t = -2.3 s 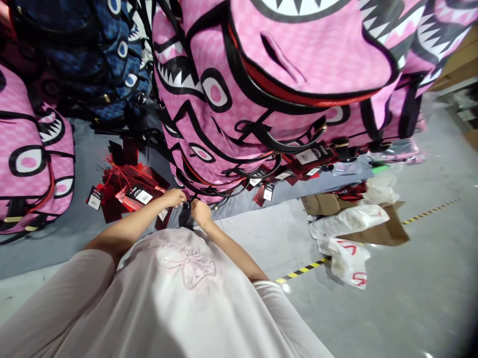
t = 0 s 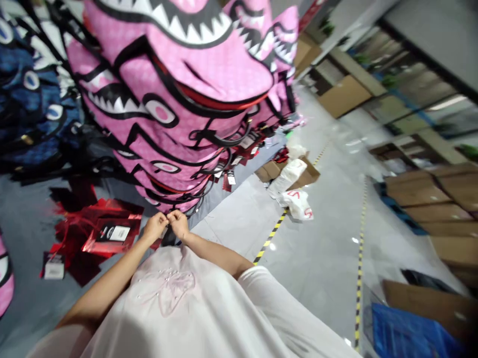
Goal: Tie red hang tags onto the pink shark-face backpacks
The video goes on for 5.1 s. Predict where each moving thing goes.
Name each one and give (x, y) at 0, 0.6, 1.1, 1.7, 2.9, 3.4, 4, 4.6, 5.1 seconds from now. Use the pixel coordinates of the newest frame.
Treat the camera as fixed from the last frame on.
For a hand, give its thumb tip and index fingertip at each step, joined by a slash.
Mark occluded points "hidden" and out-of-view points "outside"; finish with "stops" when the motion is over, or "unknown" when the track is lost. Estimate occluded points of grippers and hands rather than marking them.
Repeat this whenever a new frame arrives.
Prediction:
red hang tag with barcode label: (162, 235) (162, 235) (162, 237) (162, 237) (149, 220) (148, 223) (147, 226) (149, 230) (150, 230)
left hand: (167, 222)/(166, 223) (169, 221)/(166, 222) (166, 220)/(165, 224) (165, 222)/(166, 223) (166, 224)/(167, 224) (166, 224)/(168, 224) (165, 224)/(166, 223) (56, 252)/(61, 250) (63, 239)/(68, 238)
right hand: (168, 215)/(169, 218) (169, 216)/(168, 217) (168, 216)/(167, 217) (167, 214)/(168, 219) (168, 218)/(170, 222) (168, 219)/(170, 223) (168, 219)/(171, 222) (164, 222)/(168, 224) (164, 224)/(168, 225)

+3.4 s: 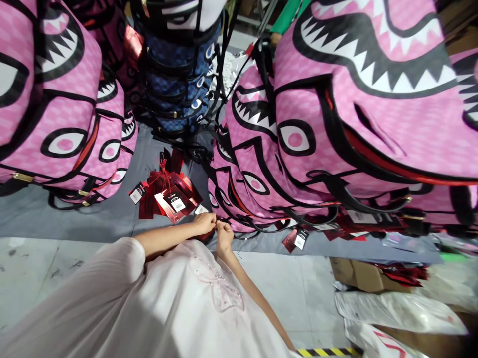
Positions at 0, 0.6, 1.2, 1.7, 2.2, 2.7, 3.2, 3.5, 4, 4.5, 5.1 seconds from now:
red hang tag with barcode label: (201, 212) (199, 213) (199, 218) (199, 218) (199, 218) (201, 235) (201, 235) (201, 235) hidden hidden hidden
red hang tag with barcode label: (175, 202) (175, 202) (175, 202) (175, 202) (179, 206) (205, 217) (203, 225) (204, 224) (205, 229) (209, 226) (208, 231)
left hand: (213, 224)/(214, 225) (213, 223)/(214, 223) (146, 185)/(147, 185) (153, 180)/(154, 181) (180, 192)/(183, 191) (215, 208)/(221, 209) (220, 205)/(224, 206) (223, 209)/(228, 210) (233, 219)/(235, 219) (229, 220)/(232, 214) (237, 225)/(237, 227)
right hand: (218, 221)/(217, 226) (218, 221)/(218, 226) (214, 222)/(215, 225) (213, 222)/(213, 226) (207, 223)/(208, 228) (240, 223)/(240, 218) (242, 223)/(240, 215) (238, 221)/(237, 219) (246, 229)/(242, 224) (245, 231)/(245, 232) (241, 223)/(239, 225)

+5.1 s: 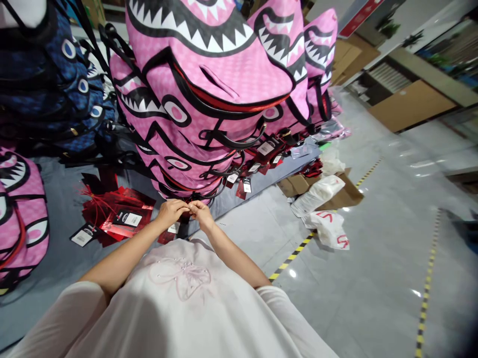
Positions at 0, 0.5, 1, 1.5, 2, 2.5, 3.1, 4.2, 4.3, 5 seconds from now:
red hang tag with barcode label: (173, 227) (172, 228) (178, 230) (179, 229) (180, 229) (180, 229) (187, 225) (187, 225) (187, 225) (180, 217)
left hand: (187, 207)/(189, 209) (187, 210)/(187, 210) (186, 211)/(186, 210) (186, 211)/(187, 211) (187, 211)/(189, 212) (186, 211)/(189, 212) (188, 213)/(188, 212) (185, 211)/(186, 210) (185, 211)/(187, 211) (101, 217)/(100, 216)

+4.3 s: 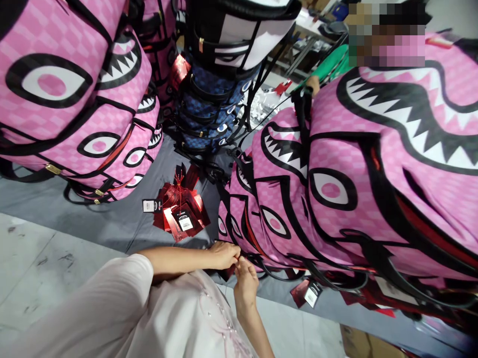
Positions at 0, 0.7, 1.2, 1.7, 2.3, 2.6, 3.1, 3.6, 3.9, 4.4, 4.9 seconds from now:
red hang tag with barcode label: (224, 271) (221, 254) (220, 254) (224, 256) stops
red hang tag with barcode label: (151, 206) (151, 206) (159, 218) (158, 217) (160, 226) (157, 230) (204, 243) (221, 257) (229, 259) (284, 282) (305, 285)
left hand: (236, 260)/(237, 260) (173, 201)/(172, 199) (175, 195)/(173, 188) (160, 203)/(164, 202) (171, 216)/(172, 217) (171, 222)/(168, 225) (233, 228)/(232, 229) (264, 237)/(260, 234) (268, 241)/(263, 238) (281, 266)/(291, 256) (290, 264)/(296, 271)
right hand: (241, 258)/(241, 264) (237, 263)/(239, 267) (210, 260)/(212, 264) (199, 246)/(201, 249) (176, 213)/(173, 200) (189, 209)/(187, 196) (289, 264)/(290, 256) (306, 274)/(307, 262) (310, 273)/(305, 259) (309, 283)/(301, 286) (320, 292)/(305, 290)

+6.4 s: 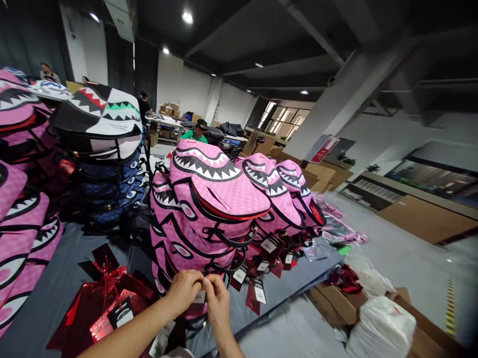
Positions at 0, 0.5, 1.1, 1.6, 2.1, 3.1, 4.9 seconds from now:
left hand: (198, 283)/(202, 288) (200, 289)/(204, 291) (198, 283)/(203, 287) (201, 282)/(207, 283) (202, 283)/(207, 284) (203, 288)/(207, 288) (101, 287)/(103, 288)
right hand: (206, 278)/(204, 285) (207, 279)/(207, 283) (206, 277)/(205, 284) (210, 275)/(207, 282) (209, 277)/(207, 283) (215, 280)/(213, 289) (171, 318)/(178, 292)

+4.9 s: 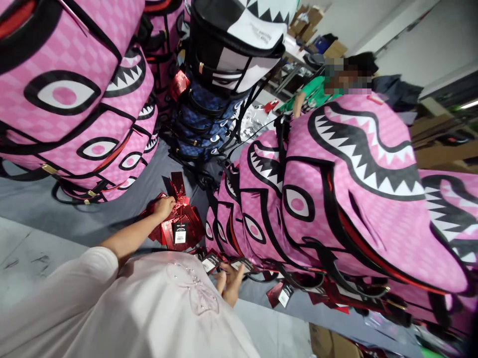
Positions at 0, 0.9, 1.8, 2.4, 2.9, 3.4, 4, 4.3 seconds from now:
red hang tag with barcode label: (179, 234) (161, 218) (232, 232) (233, 227) (263, 240) (281, 259) (279, 257) (288, 252)
left hand: (174, 203)/(174, 204) (155, 221)/(152, 224) (269, 217)/(265, 214) (273, 211)/(267, 206) (293, 248)/(297, 239) (298, 250)/(301, 243) (298, 254)/(304, 255) (303, 252)/(308, 255)
right hand: (223, 270)/(234, 255) (176, 211)/(183, 202) (321, 262)/(326, 250) (329, 266)/(326, 252) (318, 265)/(309, 256) (345, 282)/(322, 274) (338, 276)/(316, 264) (336, 265)/(319, 262)

